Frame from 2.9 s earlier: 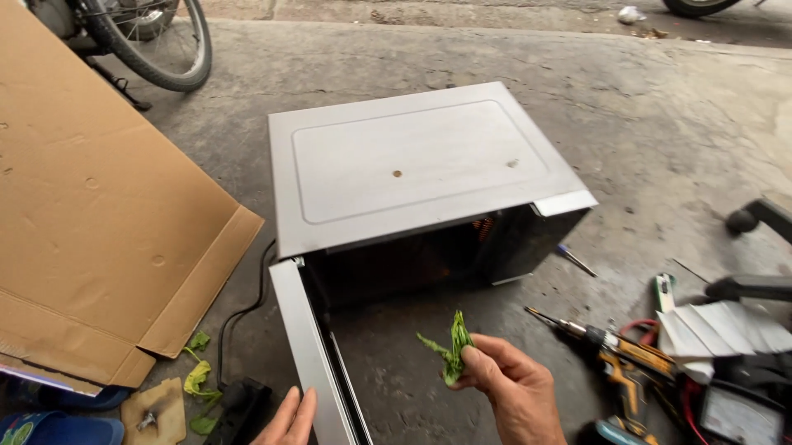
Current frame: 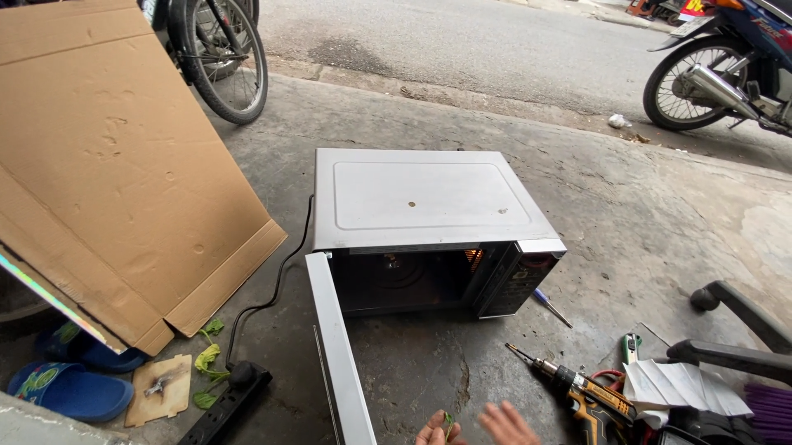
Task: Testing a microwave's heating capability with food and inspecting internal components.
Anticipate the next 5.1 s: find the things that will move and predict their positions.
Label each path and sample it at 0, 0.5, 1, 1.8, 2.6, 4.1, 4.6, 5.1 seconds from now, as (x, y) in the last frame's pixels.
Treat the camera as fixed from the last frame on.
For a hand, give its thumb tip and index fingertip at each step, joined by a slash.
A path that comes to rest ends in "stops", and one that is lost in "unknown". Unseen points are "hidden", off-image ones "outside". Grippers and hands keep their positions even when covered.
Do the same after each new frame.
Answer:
right hand: (472, 444)/(480, 412) outside outside/(507, 439) (459, 435)/(447, 400) (480, 385)/(474, 356) unknown

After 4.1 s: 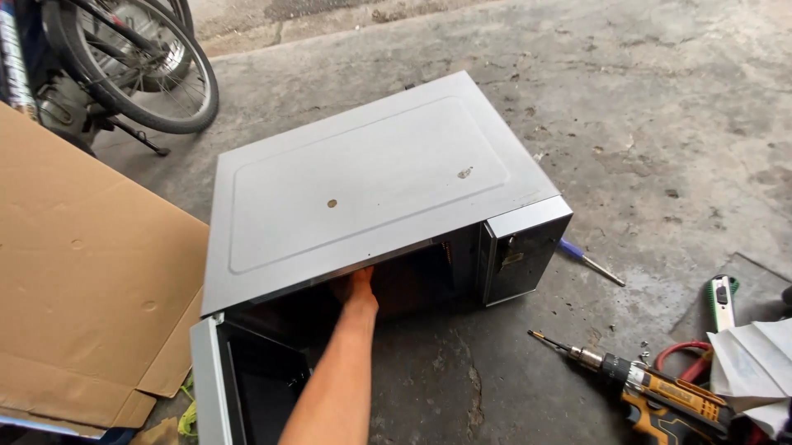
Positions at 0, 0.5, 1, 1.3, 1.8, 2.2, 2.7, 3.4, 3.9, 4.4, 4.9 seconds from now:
microwave door: (241, 386) (241, 386) (241, 386) (241, 386) (338, 406) (352, 329) (346, 325) (408, 313) stops
left hand: (375, 263)/(367, 262) (396, 278)/(387, 272) (385, 309)/(375, 297) (417, 402)/(419, 360) outside/(449, 398) (456, 307)/(435, 229) (450, 284)/(430, 223) (428, 286)/(420, 219) (436, 281)/(422, 215) stops

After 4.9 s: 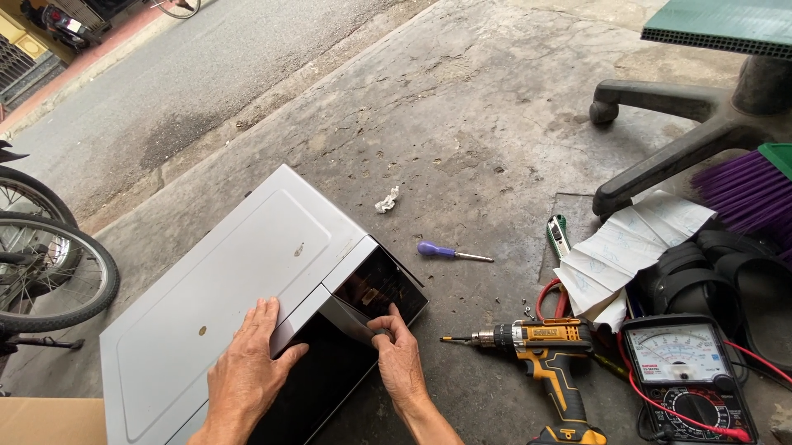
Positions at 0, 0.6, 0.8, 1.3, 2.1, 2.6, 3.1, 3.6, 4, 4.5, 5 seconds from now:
right hand: (377, 342)/(365, 328) (376, 343)/(363, 329) (377, 343)/(364, 328) (375, 331)/(361, 320) (373, 331)/(359, 320) (376, 331)/(358, 323) (371, 330)/(358, 314) (397, 342)/(383, 332) (402, 349)/(393, 340) (400, 354)/(388, 341) (399, 355)/(386, 340)

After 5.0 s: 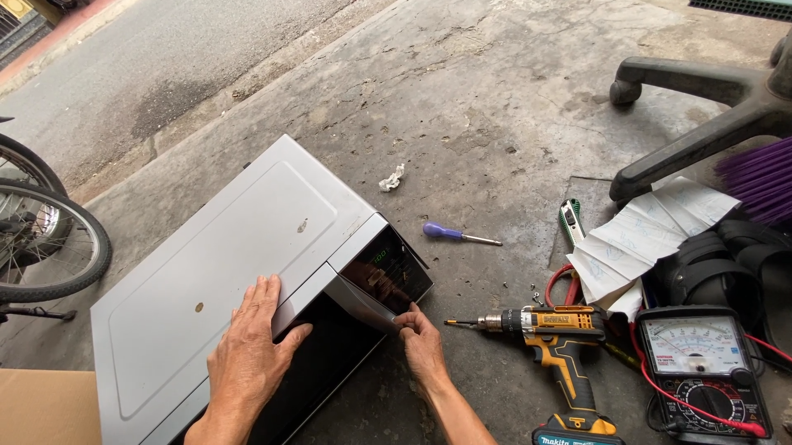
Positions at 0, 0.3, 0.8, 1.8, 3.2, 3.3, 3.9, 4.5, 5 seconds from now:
left hand: (309, 325)/(274, 275) (309, 325)/(274, 276) (308, 326)/(274, 276) (309, 328)/(274, 278) outside outside outside outside outside
right hand: (404, 337)/(391, 322) (408, 327)/(397, 312) (406, 326)/(396, 311) (416, 326)/(403, 306) outside outside outside outside/(468, 443) outside/(469, 442)

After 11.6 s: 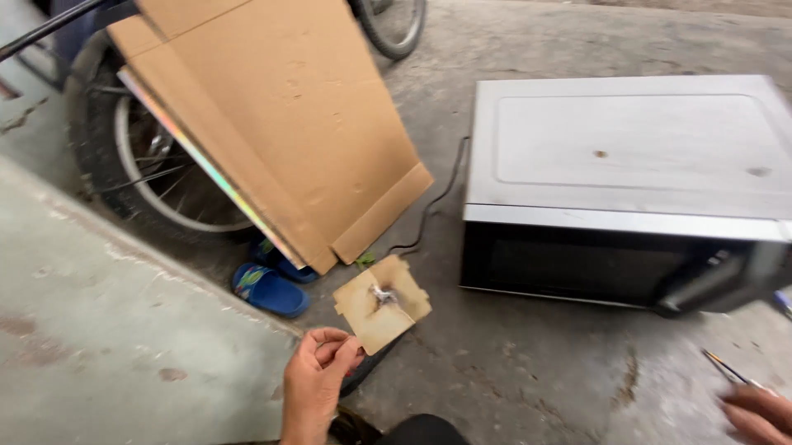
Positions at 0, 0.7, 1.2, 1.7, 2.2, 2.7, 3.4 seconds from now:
burnt mica waveguide cover: (382, 303) (709, 391) (714, 403) (688, 388) (682, 381) (672, 382) (683, 380)
left hand: (356, 339)/(347, 338) (659, 385)/(637, 361) (698, 398)/(684, 407) (662, 361)/(676, 400) (656, 363)/(643, 381) (638, 364)/(636, 367) (651, 369)/(648, 372)

